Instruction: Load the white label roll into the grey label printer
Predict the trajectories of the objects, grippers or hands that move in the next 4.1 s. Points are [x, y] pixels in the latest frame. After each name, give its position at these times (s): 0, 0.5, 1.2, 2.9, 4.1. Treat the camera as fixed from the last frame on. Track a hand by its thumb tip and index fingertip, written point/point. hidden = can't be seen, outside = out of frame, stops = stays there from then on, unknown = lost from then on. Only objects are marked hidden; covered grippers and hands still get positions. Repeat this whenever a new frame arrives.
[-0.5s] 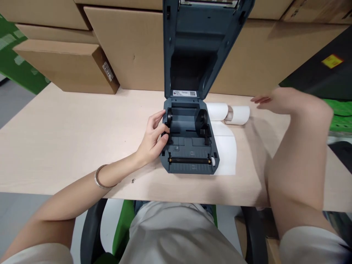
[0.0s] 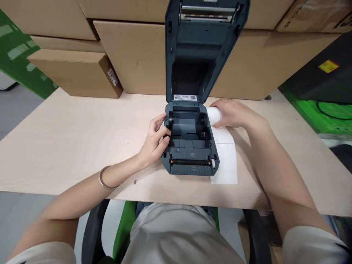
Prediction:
grey label printer's hinged lid: [201, 44] [201, 44] [201, 44] [202, 118] [191, 133]
large white label roll: [217, 114] [206, 117] [186, 124] hidden hidden
left hand: [169, 139]/[170, 138] [169, 141]/[171, 138] [169, 140]/[172, 139] [152, 118]/[162, 115] [175, 138]/[167, 106]
right hand: [215, 123]/[209, 112] [206, 134]/[199, 104] [186, 134]/[178, 118] [229, 75]/[210, 89] [208, 107]/[232, 139]

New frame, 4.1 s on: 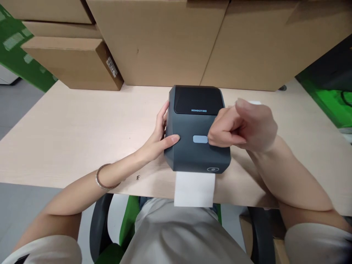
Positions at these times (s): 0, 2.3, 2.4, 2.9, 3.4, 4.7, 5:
grey label printer's hinged lid: [198, 128] [228, 53] [229, 38] [209, 28] stops
large white label roll: hidden [192, 117] [192, 117] [192, 117] [192, 119] [229, 89] [248, 94]
left hand: [180, 133]/[171, 98] [173, 126]/[163, 106] [174, 127]/[161, 106] [171, 128]/[161, 106] [171, 128]/[164, 107] stops
right hand: [222, 96]/[247, 135] [244, 120]/[230, 86] [240, 95]/[230, 61] [200, 103]/[202, 80] [191, 129]/[188, 111] [226, 106]/[226, 85] [240, 103]/[242, 90]

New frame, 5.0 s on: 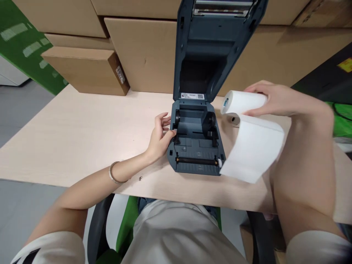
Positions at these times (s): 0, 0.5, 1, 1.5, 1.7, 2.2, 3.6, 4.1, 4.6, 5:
grey label printer's hinged lid: [212, 44] [212, 44] [212, 44] [212, 44] [212, 44] [212, 44] [212, 44] [212, 44] [218, 44] [204, 128]
large white label roll: [245, 103] [226, 114] stops
small white paper roll: [246, 117] [246, 117] [246, 118] [254, 99] [198, 129] [190, 129] stops
left hand: [173, 131]/[167, 114] [173, 131]/[167, 115] [174, 131]/[167, 115] [174, 131]/[167, 115] [173, 131]/[167, 114] [174, 131]/[167, 115] [181, 131]/[171, 116] [193, 195]/[209, 202] [191, 190]/[194, 212] [186, 191]/[197, 227]
right hand: [239, 111]/[241, 98] [227, 114]/[226, 99] [238, 125]/[237, 121] [242, 105]/[244, 99] [199, 126]/[191, 127] [204, 146]/[187, 123] [211, 177]/[210, 185] [244, 82]/[246, 94] [225, 84]/[218, 63] [215, 131]/[207, 89]

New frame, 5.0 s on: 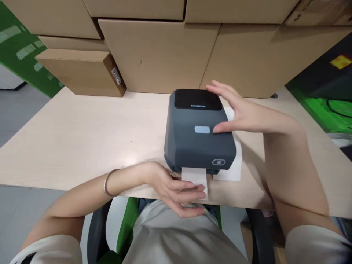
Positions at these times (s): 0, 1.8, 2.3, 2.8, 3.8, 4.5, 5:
grey label printer's hinged lid: [200, 128] [197, 132] [197, 133] [218, 71] [206, 39] stops
small white paper roll: [189, 129] [189, 129] [189, 129] [189, 129] [196, 129] [221, 94] [247, 115]
left hand: [185, 191]/[195, 227] [193, 179]/[206, 144] [185, 186]/[197, 154] [173, 129]/[164, 109] [172, 130]/[176, 111] stops
right hand: [211, 131]/[203, 89] [224, 159]/[221, 150] [211, 165]/[212, 153] [262, 94]/[250, 93] [194, 126]/[183, 133] [230, 99]/[223, 89] [245, 116]/[238, 119]

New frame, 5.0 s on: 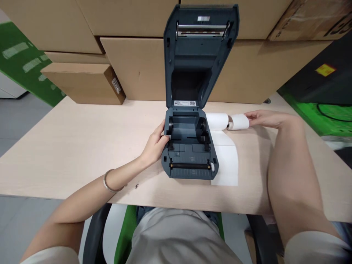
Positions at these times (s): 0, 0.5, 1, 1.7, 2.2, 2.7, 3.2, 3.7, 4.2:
grey label printer's hinged lid: [197, 56] [197, 56] [197, 56] [197, 56] [197, 56] [197, 56] [197, 56] [198, 127] hidden
large white label roll: [217, 121] [217, 121] [239, 121] [188, 128] stops
small white paper roll: [239, 122] [231, 125] stops
left hand: [168, 136]/[172, 117] [168, 135]/[171, 117] [168, 136]/[171, 117] [168, 136]/[169, 117] [168, 136]/[172, 117] [170, 135]/[169, 118] [156, 124]/[170, 118] [151, 124]/[168, 117] [175, 138]/[158, 111]

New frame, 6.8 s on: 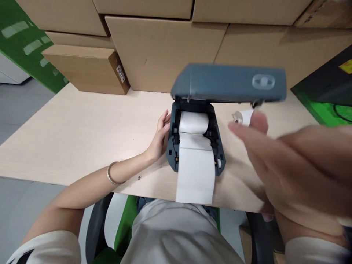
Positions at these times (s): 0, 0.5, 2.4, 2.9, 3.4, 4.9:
grey label printer's hinged lid: [223, 84] [218, 41] [213, 43] stops
large white label roll: [194, 122] [194, 122] [223, 114] stops
small white paper roll: [244, 118] [244, 118] [244, 118] [244, 118] [254, 109] [190, 127]
left hand: [168, 122]/[169, 109] [178, 129]/[174, 110] stops
right hand: [233, 143]/[214, 139] [222, 90]/[231, 56] [230, 112]/[234, 96] [241, 122]/[239, 121] [244, 114]/[262, 110] [208, 161]/[199, 167]

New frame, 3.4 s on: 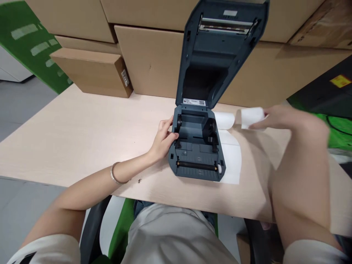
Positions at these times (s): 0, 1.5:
small white paper roll: [252, 117] [191, 131]
right hand: [243, 121]/[260, 118] [208, 166]/[199, 171]

